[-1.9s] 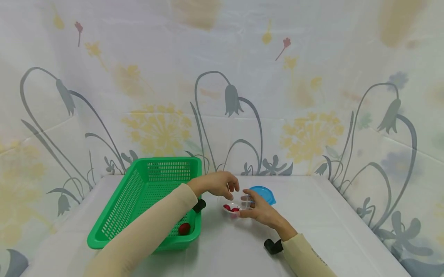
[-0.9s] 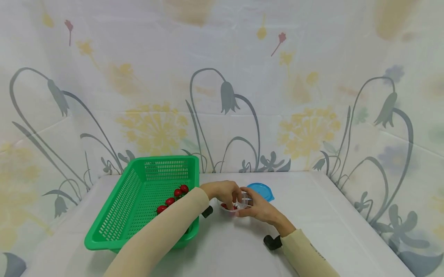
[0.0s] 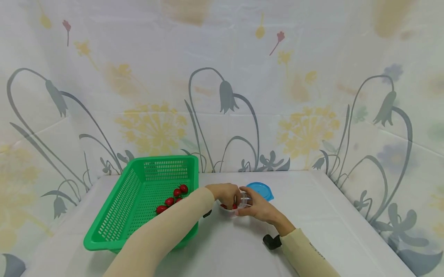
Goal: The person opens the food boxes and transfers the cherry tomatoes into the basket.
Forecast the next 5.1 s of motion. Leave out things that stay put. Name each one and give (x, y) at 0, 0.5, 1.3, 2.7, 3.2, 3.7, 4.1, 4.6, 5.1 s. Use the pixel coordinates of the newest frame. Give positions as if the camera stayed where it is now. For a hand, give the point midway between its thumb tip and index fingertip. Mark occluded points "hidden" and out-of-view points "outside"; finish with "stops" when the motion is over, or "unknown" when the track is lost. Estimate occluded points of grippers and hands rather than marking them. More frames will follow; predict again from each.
red cherry tomato: (234, 206) (234, 206) (236, 206) (182, 188) (168, 205) (165, 212) stops
left hand: (236, 208) (236, 207) (237, 208) (186, 188) (173, 205) (174, 206) (175, 204) (184, 194) (208, 185)

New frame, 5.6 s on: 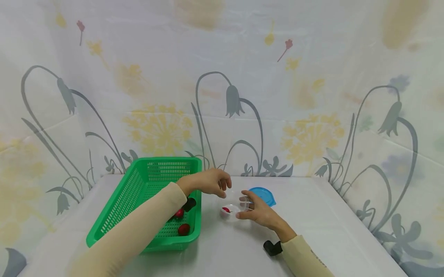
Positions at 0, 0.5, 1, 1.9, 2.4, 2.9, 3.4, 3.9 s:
red cherry tomato: (226, 209) (226, 209) (226, 209) (235, 209) (235, 208) (236, 200) (229, 189) (209, 185)
left hand: (230, 193) (238, 199) (237, 206) (237, 210) (237, 210) (238, 202) (232, 191) (213, 186)

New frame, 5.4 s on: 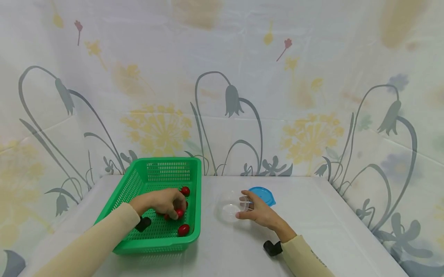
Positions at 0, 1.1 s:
red cherry tomato: (179, 213) (175, 228)

